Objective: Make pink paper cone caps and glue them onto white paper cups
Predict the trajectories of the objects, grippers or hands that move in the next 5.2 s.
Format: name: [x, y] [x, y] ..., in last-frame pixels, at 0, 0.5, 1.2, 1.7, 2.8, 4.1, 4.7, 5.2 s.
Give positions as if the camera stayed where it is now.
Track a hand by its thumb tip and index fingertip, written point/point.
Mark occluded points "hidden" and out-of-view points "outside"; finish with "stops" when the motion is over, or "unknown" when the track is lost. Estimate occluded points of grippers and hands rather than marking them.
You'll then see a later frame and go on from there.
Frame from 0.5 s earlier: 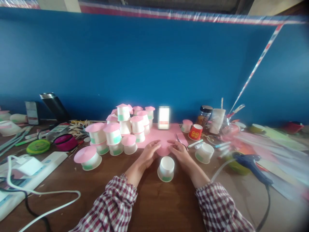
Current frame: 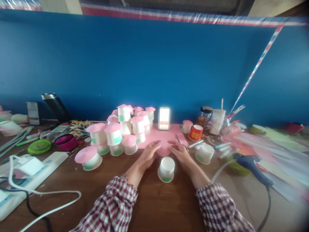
pink paper cone cap: [164, 150] [164, 149] [165, 148] [166, 147] [164, 147] [163, 147] [159, 145] [162, 147]
right hand: [169, 147]/[168, 142] [168, 148]/[167, 143] [167, 149]/[167, 142] [168, 147]/[168, 142] [167, 149]/[167, 143] [167, 147]/[167, 142] [171, 140]/[166, 144] [170, 142]/[166, 148]

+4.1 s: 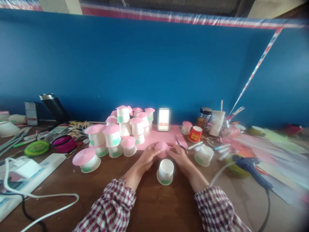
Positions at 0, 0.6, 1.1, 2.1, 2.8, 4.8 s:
pink paper cone cap: [162, 149] [158, 147] [161, 148] [158, 148] [161, 149] [167, 153]
left hand: [163, 148]/[162, 142] [159, 144]/[160, 140] [161, 145]/[159, 142] [158, 144]/[154, 142] [161, 147]/[156, 142] [170, 155]/[164, 147]
right hand: [166, 150]/[166, 144] [170, 142]/[165, 145] [169, 144]/[165, 149] [172, 143]/[169, 146] [171, 143]/[169, 142] [212, 164]/[210, 173]

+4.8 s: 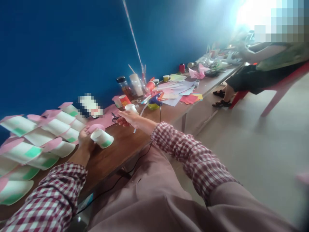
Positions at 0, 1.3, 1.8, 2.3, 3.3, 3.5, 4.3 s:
pink paper cone cap: [96, 128] hidden hidden [87, 133] [90, 130] stops
right hand: [116, 112]/[117, 118] [109, 126]/[110, 129] [108, 126]/[110, 129] [107, 126]/[107, 130] [93, 125]/[96, 127] [91, 131]/[94, 131] [95, 129]/[97, 127]

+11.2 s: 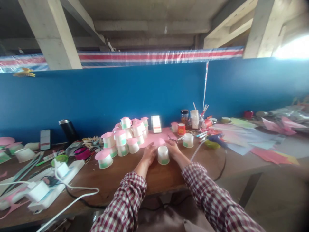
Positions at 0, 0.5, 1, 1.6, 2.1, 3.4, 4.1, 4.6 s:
pink paper cone cap: [159, 142] [159, 142] [159, 142] [158, 142] [157, 144] hidden [150, 148] [152, 146]
white paper cup with green print: [163, 155] [163, 155] [163, 155] [163, 155] [163, 155] [162, 155] [164, 147] [165, 141]
right hand: [163, 144]/[164, 141] [163, 144]/[163, 141] [163, 144]/[163, 141] [162, 144]/[162, 143] [162, 144]/[161, 143] [161, 158]/[161, 146] [162, 150]/[164, 142] [161, 143]/[168, 135]

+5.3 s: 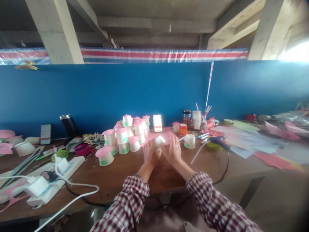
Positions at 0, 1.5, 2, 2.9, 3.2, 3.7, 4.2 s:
white paper cup with green print: [159, 144] [155, 142] [166, 152] stops
dark-handled scissors: hidden hidden [173, 138] [175, 129] [176, 130] [173, 132] [171, 138]
left hand: [159, 148]/[156, 139] [158, 147]/[151, 139] [169, 160]/[164, 145] [147, 150]/[149, 149] [149, 151]/[149, 151] [149, 154]/[153, 153] [155, 154]/[149, 142]
right hand: [160, 146]/[165, 134] [170, 140]/[172, 138] [171, 133]/[171, 133] [174, 134]/[174, 128] [172, 134]/[175, 130] [171, 138]/[171, 132] [167, 146]/[168, 137]

